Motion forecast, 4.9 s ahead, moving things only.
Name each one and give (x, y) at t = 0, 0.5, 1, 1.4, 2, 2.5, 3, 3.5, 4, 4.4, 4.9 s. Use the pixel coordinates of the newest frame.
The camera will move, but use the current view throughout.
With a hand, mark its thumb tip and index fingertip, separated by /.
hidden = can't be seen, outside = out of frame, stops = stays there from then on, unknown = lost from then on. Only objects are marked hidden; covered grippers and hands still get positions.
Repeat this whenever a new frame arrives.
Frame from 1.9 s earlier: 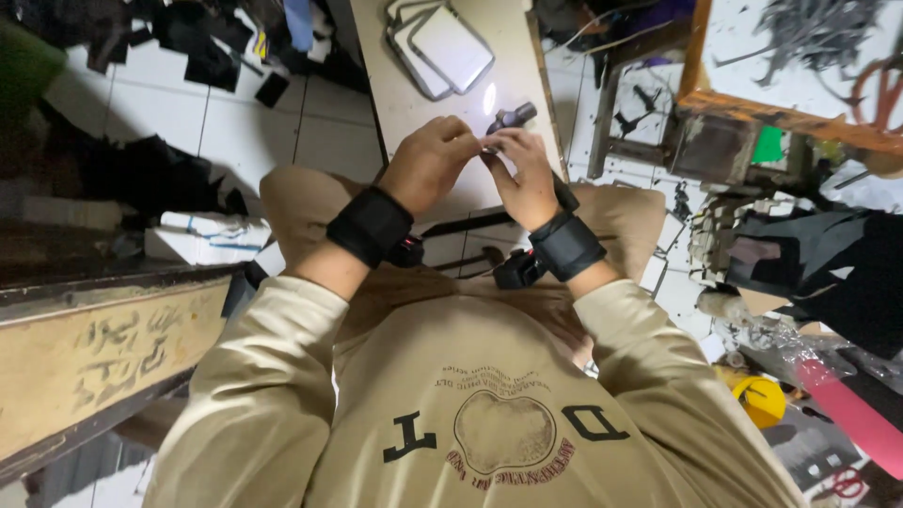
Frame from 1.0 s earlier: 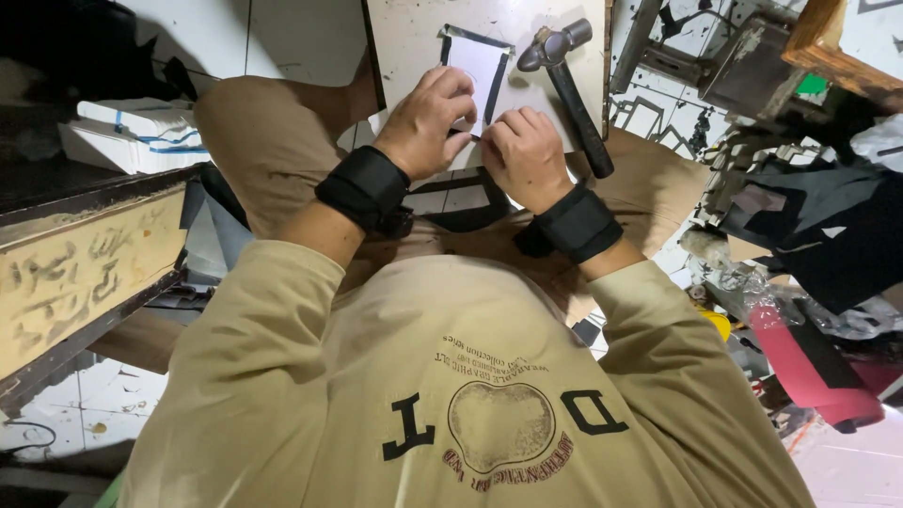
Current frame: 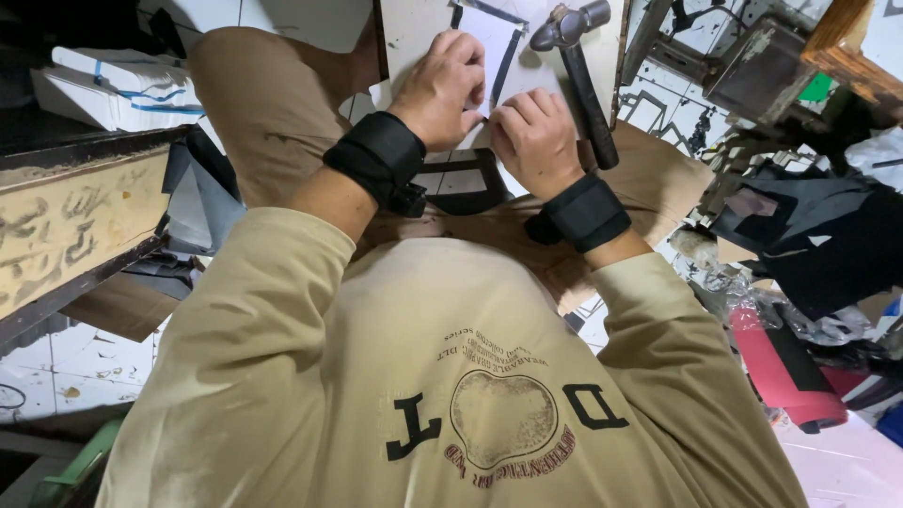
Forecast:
left hand: (475, 115)/(466, 106) (476, 113)/(467, 108) (476, 117)/(465, 106) (476, 117)/(465, 108) (463, 99)/(469, 94) (469, 114)/(459, 98) (457, 107)/(462, 96) (461, 114)/(457, 102) (460, 115)/(460, 103) (460, 122)/(461, 104) (468, 116)/(460, 99)
right hand: (495, 127)/(497, 120) (496, 120)/(503, 121) (500, 124)/(498, 118) (499, 122)/(495, 114) (478, 133)/(487, 122) (490, 126)/(482, 120) (489, 129)/(490, 119) (490, 123)/(479, 119) (488, 124)/(484, 118) (493, 125)/(490, 121) (512, 71)/(552, 12)

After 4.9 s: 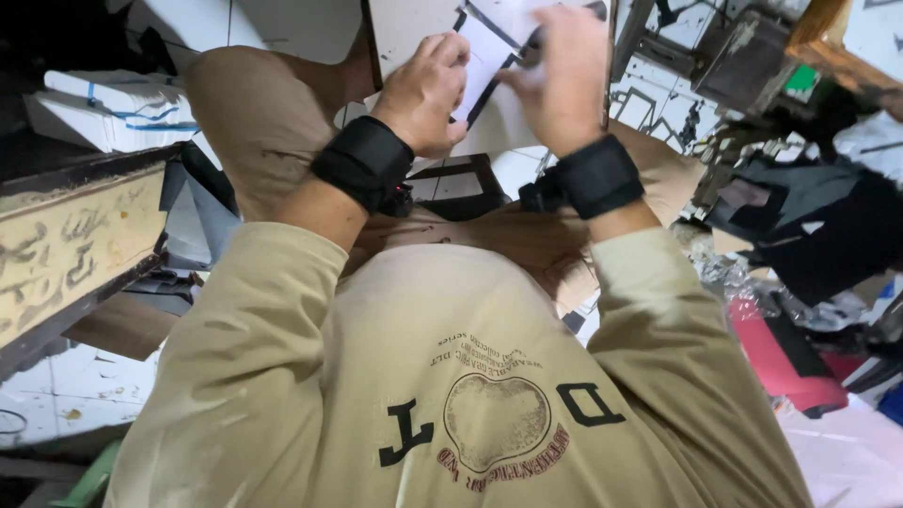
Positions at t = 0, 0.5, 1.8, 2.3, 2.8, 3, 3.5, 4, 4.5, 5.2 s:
black leather card holder with white backing: (474, 62) (470, 63) (466, 56) (546, 48) (562, 49) (561, 49) (489, 78) (468, 86) (461, 87) (458, 88)
ball-peen hammer with black handle: (564, 78) (529, 140) (586, 73) hidden hidden hidden (590, 88) stops
left hand: (459, 119)/(450, 102) (451, 104)/(443, 102) (449, 107)/(442, 107) (488, 55)/(499, 27) (501, 63)/outside (498, 62)/(494, 6) (485, 106)/(489, 104) (485, 133)/(486, 96) (484, 107)/(481, 91) (481, 105)/(478, 91)
right hand: (500, 73)/(537, 13) (509, 139)/(523, 121) (576, 68)/(589, 42) (577, 72)/(573, 58) (604, 61)/(602, 61) (602, 61)/(600, 59) (536, 99)/(532, 77) (499, 128)/(516, 127) (510, 128)/(515, 117) (502, 140)/(501, 128)

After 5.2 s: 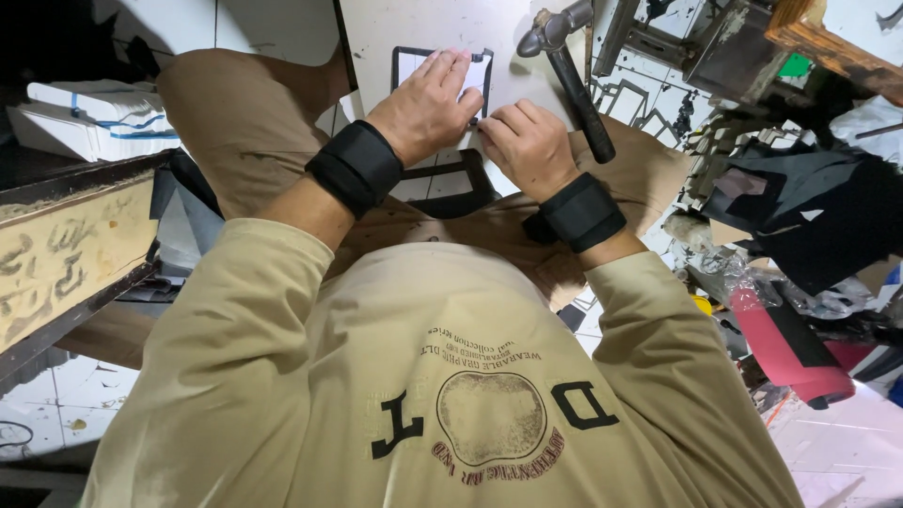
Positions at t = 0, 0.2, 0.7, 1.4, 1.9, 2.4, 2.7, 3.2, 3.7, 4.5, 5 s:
left hand: (465, 103)/(462, 89) (466, 103)/(463, 87) (461, 104)/(463, 87) (459, 117)/(472, 88) (461, 118)/(468, 88) (461, 118)/(467, 90) (461, 119)/(468, 91) (453, 117)/(464, 93) (457, 116)/(461, 104) (455, 121)/(468, 117) (454, 125)/(472, 117)
right hand: (486, 137)/(484, 124) (488, 132)/(487, 122) (487, 118)/(496, 111) (491, 118)/(500, 113) (485, 127)/(486, 119) (491, 124)/(492, 121) (490, 124)/(492, 122) (478, 128)/(483, 124) (484, 130)/(478, 116) stops

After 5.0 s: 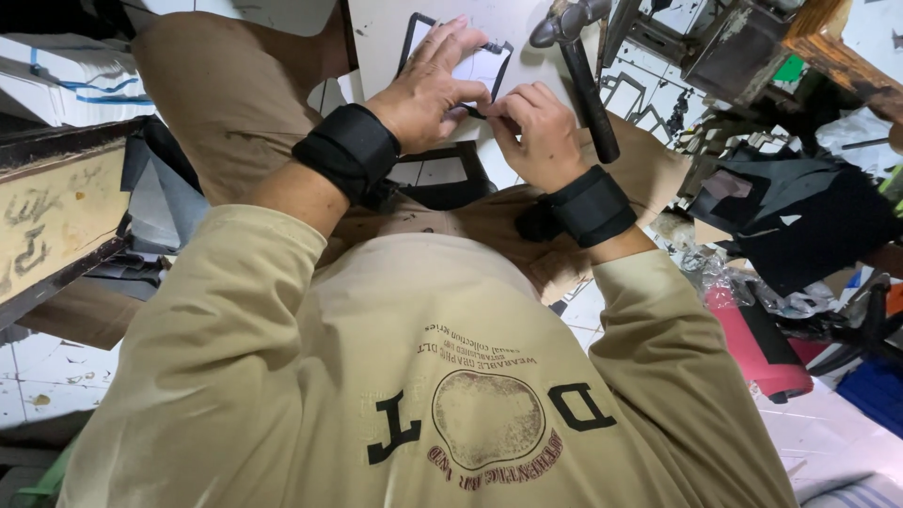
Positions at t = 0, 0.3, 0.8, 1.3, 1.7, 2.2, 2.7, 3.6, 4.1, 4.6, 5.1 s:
ball-peen hammer with black handle: (584, 80) (584, 80) (584, 80) (584, 80) (584, 80) (584, 80) (584, 80) (584, 80) (584, 72) (516, 145) (519, 138)
left hand: (460, 117)/(479, 111) (461, 111)/(480, 96) (452, 94)/(466, 80) (451, 99)/(467, 80) (462, 80)/(479, 68) (450, 96)/(470, 74) (455, 93)/(474, 70) (460, 110)/(473, 70) (469, 105)/(472, 68) (450, 79)/(462, 70) (447, 86)/(463, 73)
right hand: (493, 119)/(493, 113) (495, 112)/(499, 111) (484, 122)/(485, 112) (491, 121)/(489, 115) (480, 126)/(482, 120) (483, 127)/(476, 121) (482, 124)/(482, 117) (488, 115)/(486, 107) (571, 65)/(596, 40) (490, 147)/(503, 128) (492, 140)/(508, 124)

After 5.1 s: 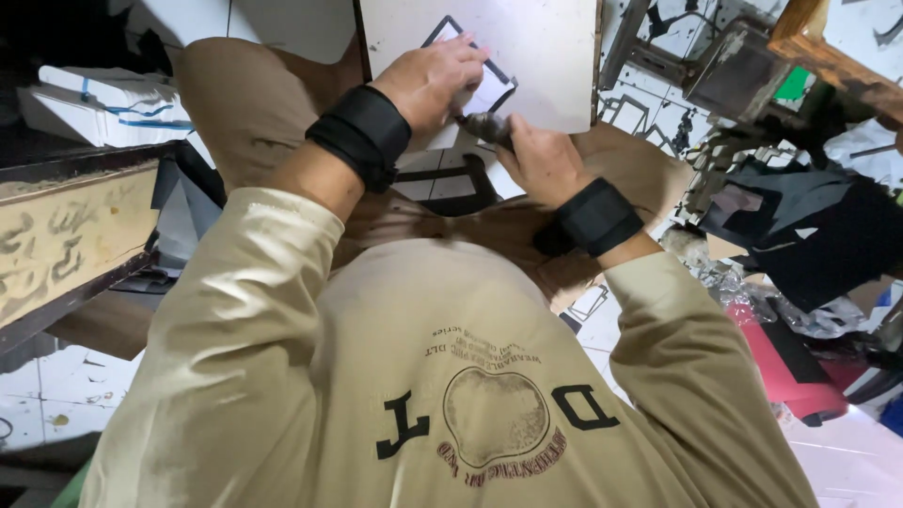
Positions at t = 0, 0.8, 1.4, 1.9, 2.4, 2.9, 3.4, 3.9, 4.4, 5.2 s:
black leather card holder with white backing: (464, 72) (470, 65) (571, 67) (571, 65) (547, 70) (480, 52) stops
ball-peen hammer with black handle: (522, 147) (571, 97) hidden hidden hidden (578, 81) stops
left hand: (452, 102)/(466, 89) (468, 103)/(486, 81) (533, 38)/outside (532, 44)/outside (533, 53)/outside (469, 104)/(471, 98) (473, 113)/(469, 97) (471, 109)/(465, 101) (475, 119)/(472, 112) (468, 115)/(466, 102)
right hand: (495, 149)/(510, 134) (557, 89)/(578, 53) (597, 58)/(580, 31) (599, 54)/(583, 25) (568, 68)/(554, 79) (497, 133)/(497, 99) (492, 126)/(493, 120) (480, 122)/(488, 112) (490, 122)/(489, 112) (480, 116)/(488, 107)

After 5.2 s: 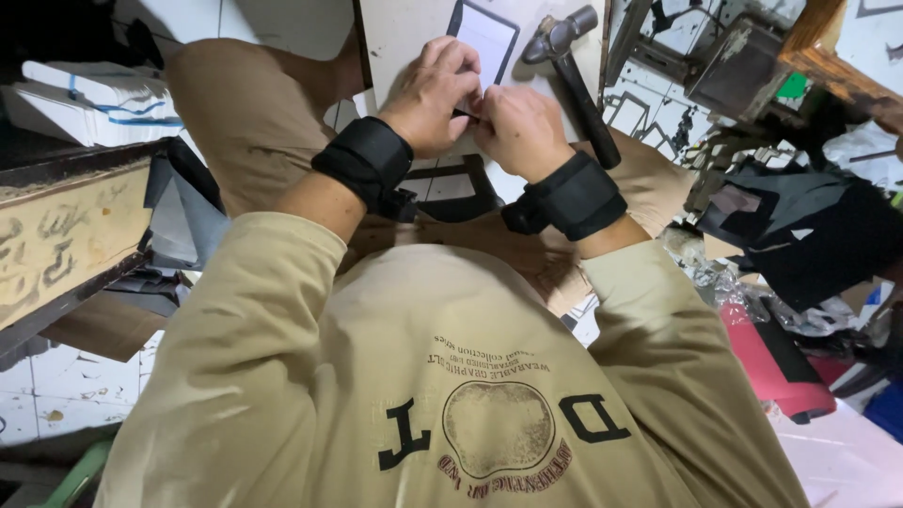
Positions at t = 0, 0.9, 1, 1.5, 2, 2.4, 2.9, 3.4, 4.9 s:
left hand: (467, 120)/(466, 107) (465, 120)/(465, 107) (461, 113)/(463, 97) (462, 114)/(454, 85) (461, 118)/(454, 84) (463, 119)/(455, 88) (460, 121)/(454, 88) stops
right hand: (479, 122)/(488, 114) (491, 121)/(490, 115) (486, 121)/(489, 114) (476, 133)/(477, 112) (478, 131)/(475, 127) (478, 132)/(478, 127) (478, 137)/(475, 129) (481, 133)/(478, 126) (565, 96)/(580, 77)

